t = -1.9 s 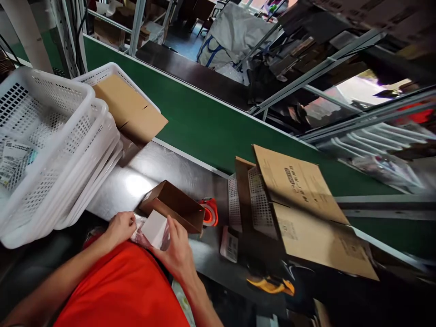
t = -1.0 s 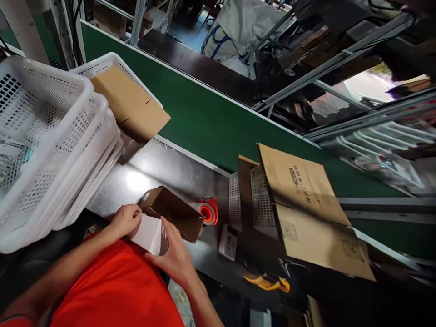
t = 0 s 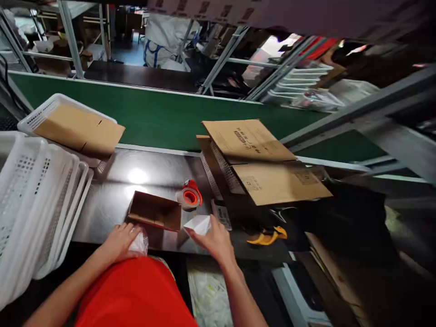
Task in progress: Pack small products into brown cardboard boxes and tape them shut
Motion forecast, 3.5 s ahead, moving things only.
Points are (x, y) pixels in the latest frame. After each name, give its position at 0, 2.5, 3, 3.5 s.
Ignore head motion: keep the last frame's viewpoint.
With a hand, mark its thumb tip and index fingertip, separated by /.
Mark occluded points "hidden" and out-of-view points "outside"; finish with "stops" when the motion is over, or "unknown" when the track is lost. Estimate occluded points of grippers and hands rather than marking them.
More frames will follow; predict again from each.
small white product box: (198, 225) (195, 216) (188, 218) (180, 213)
clear plastic bag with white label: (138, 243) hidden (164, 213) (143, 208)
open brown cardboard box: (155, 213) hidden (175, 213) (162, 213)

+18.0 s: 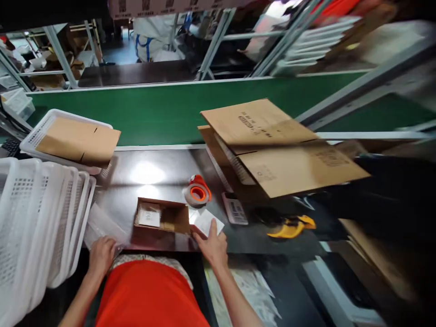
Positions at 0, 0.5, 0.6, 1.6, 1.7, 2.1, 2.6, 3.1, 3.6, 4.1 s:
small white product box: (208, 223) (207, 249) (204, 266) (125, 245) (124, 247) (112, 265) (114, 262) (119, 252) (118, 250) (119, 248)
bubble wrap pouch: (104, 229) (110, 226) (111, 227) (104, 220) (104, 222) (101, 228) (105, 226) (107, 224) (108, 221) (108, 220)
left hand: (114, 244)/(118, 244) (118, 242)/(120, 242) (118, 242)/(121, 241) (113, 234)/(116, 233) (112, 233)/(114, 233) (114, 236)/(116, 237) (110, 242)/(113, 243) (110, 241)/(114, 241) (110, 238)/(114, 238) (113, 233)/(117, 235)
right hand: (195, 229)/(213, 219) (211, 253)/(216, 240) (207, 268)/(209, 249) (129, 255)/(134, 234) (130, 254)/(133, 235) (118, 274)/(116, 247) (121, 266)/(120, 241) (123, 258)/(127, 238) (122, 258)/(124, 235) (121, 254)/(122, 232)

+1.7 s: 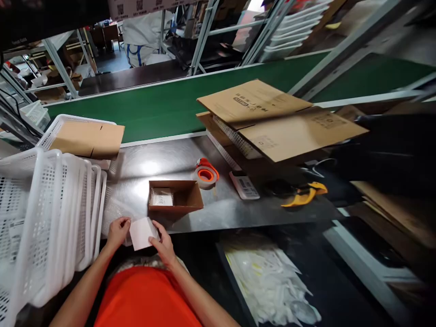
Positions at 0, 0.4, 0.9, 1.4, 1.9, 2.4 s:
small white product box: (143, 233) (134, 248) (135, 246) (138, 238) (137, 236) (138, 234)
right hand: (150, 238)/(150, 221) (140, 256)/(135, 233) (142, 248)/(138, 227) (143, 243)/(144, 226) (142, 243)/(141, 223) (141, 238)/(139, 219)

